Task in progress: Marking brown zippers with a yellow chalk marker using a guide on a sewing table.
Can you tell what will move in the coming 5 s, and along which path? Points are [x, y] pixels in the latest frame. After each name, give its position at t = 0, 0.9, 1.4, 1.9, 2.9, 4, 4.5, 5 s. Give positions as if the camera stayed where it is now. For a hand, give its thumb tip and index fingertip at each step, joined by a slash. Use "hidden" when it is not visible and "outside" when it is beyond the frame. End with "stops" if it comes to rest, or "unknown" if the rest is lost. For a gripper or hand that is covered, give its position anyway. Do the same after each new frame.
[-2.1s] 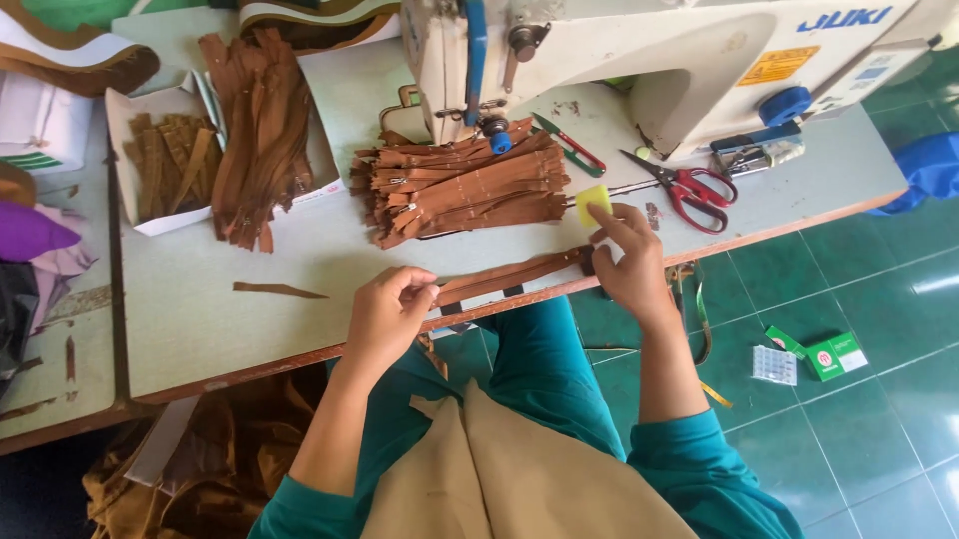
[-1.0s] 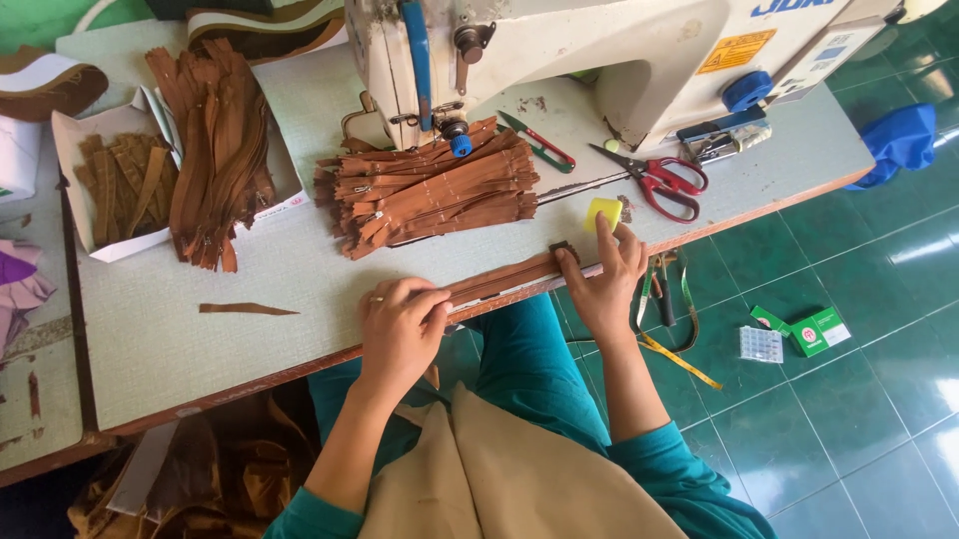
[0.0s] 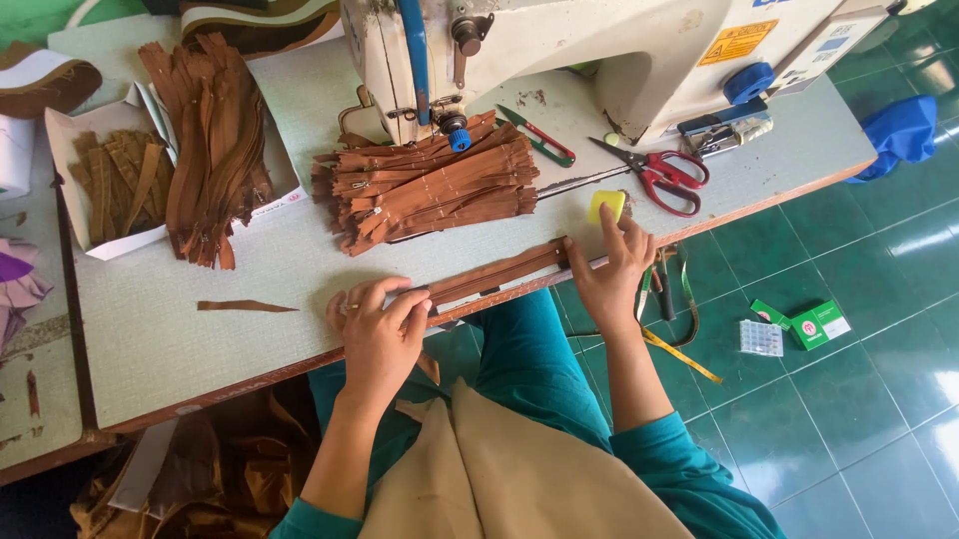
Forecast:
yellow tailor's chalk: [607, 207] [619, 211] [586, 236] [557, 238] [580, 247] [590, 274] [499, 259] [504, 258]
left hand: [426, 304]/[425, 298] [547, 261]/[546, 251] [548, 256]/[547, 250] [545, 258]/[545, 255] [545, 253]/[545, 254] [483, 281]/[489, 277] stops
right hand: [569, 240]/[606, 206] [605, 231]/[616, 209] [589, 244]/[593, 220] [563, 243]/[559, 227] [586, 254]/[579, 237] [601, 279]/[568, 245] [505, 263]/[501, 244] [513, 267]/[512, 249]

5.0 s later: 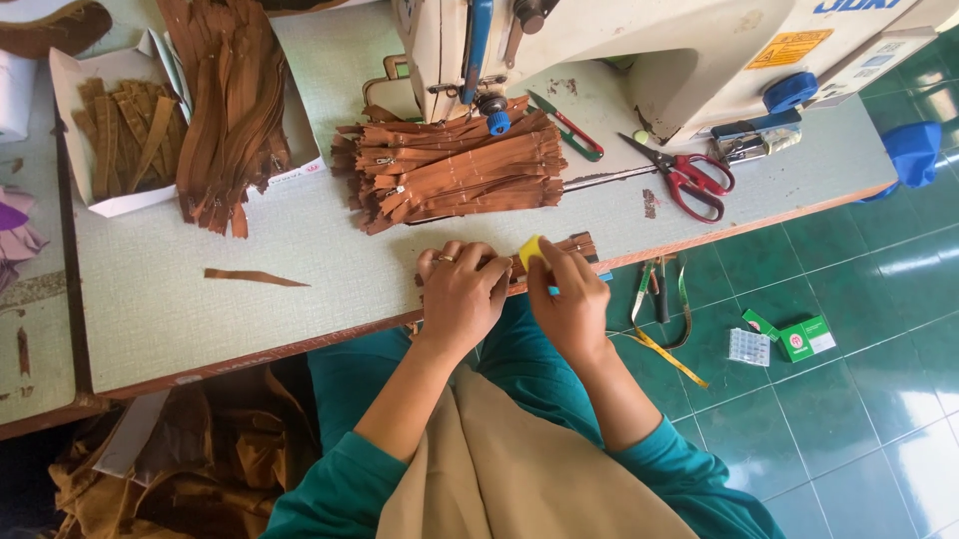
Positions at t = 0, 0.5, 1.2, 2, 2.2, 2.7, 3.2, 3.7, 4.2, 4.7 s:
yellow tailor's chalk: [530, 252] [526, 267] [545, 306] [506, 257] [502, 257] [513, 270] [509, 282] [503, 273] [633, 230] [604, 234]
left hand: [508, 271]/[510, 265] [515, 271]/[509, 268] [507, 272]/[509, 268] [492, 271]/[487, 273] [489, 272]/[487, 272] stops
right hand: [538, 261]/[539, 243] [533, 279]/[534, 261] [549, 318]/[529, 267] [512, 258]/[510, 240] [508, 261]/[504, 242] [522, 276]/[521, 257] [517, 283]/[512, 266] [512, 279]/[507, 263] [644, 237]/[655, 205] [611, 235]/[631, 209]

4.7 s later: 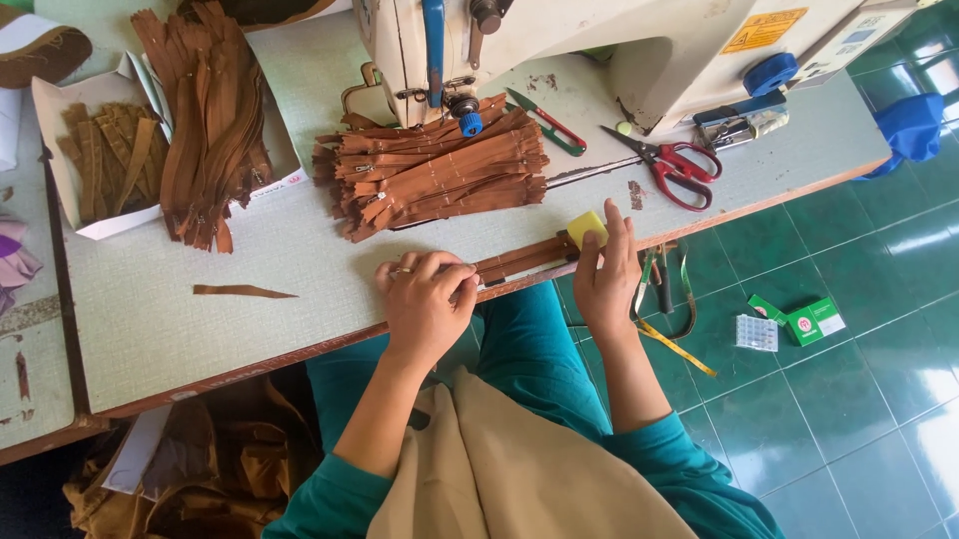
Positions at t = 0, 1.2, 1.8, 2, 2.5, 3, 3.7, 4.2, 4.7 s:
yellow tailor's chalk: [586, 229] [444, 269] [448, 267] [450, 282] [487, 269] [579, 238] [590, 209] [601, 207] [606, 207]
brown zipper: [491, 268] [465, 273] [467, 274] [471, 271] [462, 277] [489, 283] [489, 268] [493, 268] [483, 274]
left hand: [469, 275]/[472, 276] [416, 287]/[420, 289] [419, 288]/[418, 292] [420, 288]/[420, 290] [423, 286]/[425, 288] [431, 310]/[433, 296] [429, 290]/[417, 297] [423, 283]/[392, 244] [560, 249]/[558, 242]
right hand: [593, 229]/[610, 202] [451, 269]/[444, 251] [460, 269]/[455, 250] [461, 286]/[456, 267] [492, 274]/[491, 247] [567, 268]/[570, 235] [574, 230]/[583, 202] [575, 234]/[595, 199] [578, 240]/[599, 201]

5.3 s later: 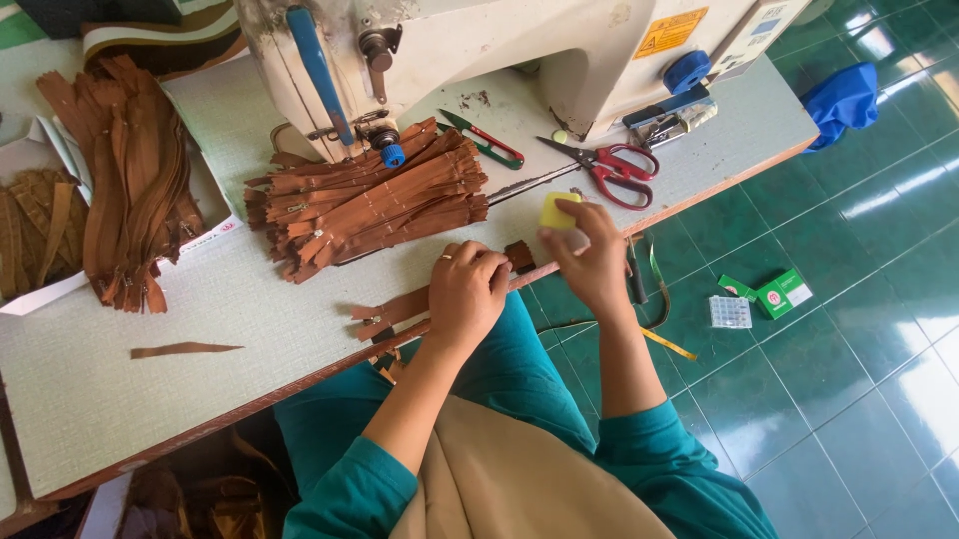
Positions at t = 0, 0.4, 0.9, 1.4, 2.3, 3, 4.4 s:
yellow tailor's chalk: [560, 210] [522, 249] [509, 244] [516, 262] hidden hidden [456, 288]
brown zipper: [432, 296] [430, 297] [431, 299] [430, 299] [429, 298] [449, 285] [447, 285]
left hand: [507, 264]/[503, 259] [508, 266]/[505, 261] [505, 266]/[504, 261] [503, 264]/[503, 260] [501, 268]/[505, 262] [447, 292]/[447, 284] [447, 292]/[448, 288]
right hand: [541, 231]/[558, 201] [527, 250]/[522, 229] [516, 245]/[510, 228] [525, 266]/[518, 250] [557, 300]/[528, 251] [559, 300]/[526, 252] [463, 292]/[462, 277]

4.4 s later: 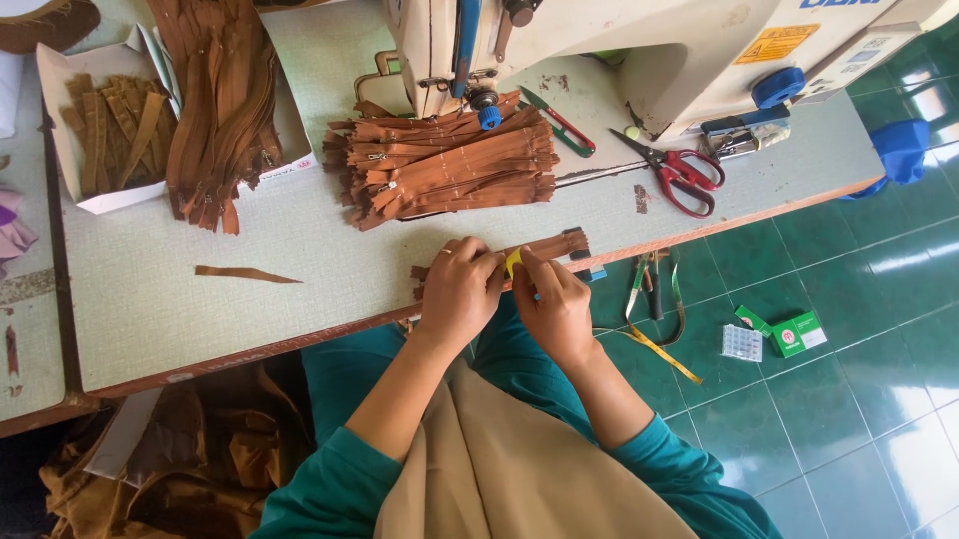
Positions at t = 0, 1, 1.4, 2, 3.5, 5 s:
yellow tailor's chalk: [514, 262] [548, 296] [519, 259] [488, 247] [491, 269] [619, 213]
brown zipper: [502, 259] [501, 259] [494, 263] [485, 265] [466, 272] [497, 265]
left hand: [502, 266]/[502, 262] [480, 270]/[484, 265] [478, 270]/[482, 266] [481, 268]/[479, 268] [427, 282]/[431, 277] [432, 279]/[418, 257]
right hand: [520, 268]/[522, 252] [547, 300]/[520, 257] [521, 257]/[519, 234] [493, 248]/[492, 229] [495, 265]/[491, 236] [604, 236]/[610, 213]

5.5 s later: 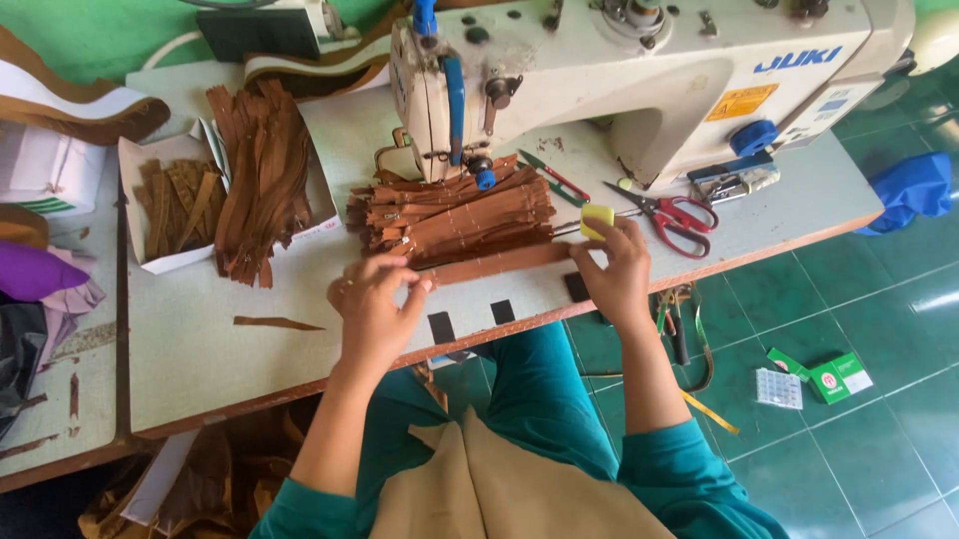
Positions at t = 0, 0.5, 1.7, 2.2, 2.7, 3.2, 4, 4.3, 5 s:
yellow tailor's chalk: [596, 220] [588, 179] [550, 212] [532, 237] [603, 232] [619, 230] [627, 252] [591, 283] [573, 277]
brown zipper: [487, 265] [465, 214] hidden hidden hidden hidden hidden hidden hidden
brown zipper: hidden hidden [374, 200] [482, 293] [497, 303] [499, 305] [494, 310] stops
left hand: [424, 284]/[415, 284] [336, 231]/[320, 212] [346, 218]/[353, 215] [460, 288]/[464, 285] [463, 310]/[450, 282] [456, 317]/[440, 288] [566, 291]/[568, 281] stops
right hand: [575, 248]/[586, 219] [561, 204]/[576, 178] [517, 244]/[542, 205] [522, 289]/[524, 235] [574, 275]/[594, 236] [576, 276]/[610, 231] [612, 272]/[621, 252] [595, 297]/[595, 266] [578, 290]/[574, 264]

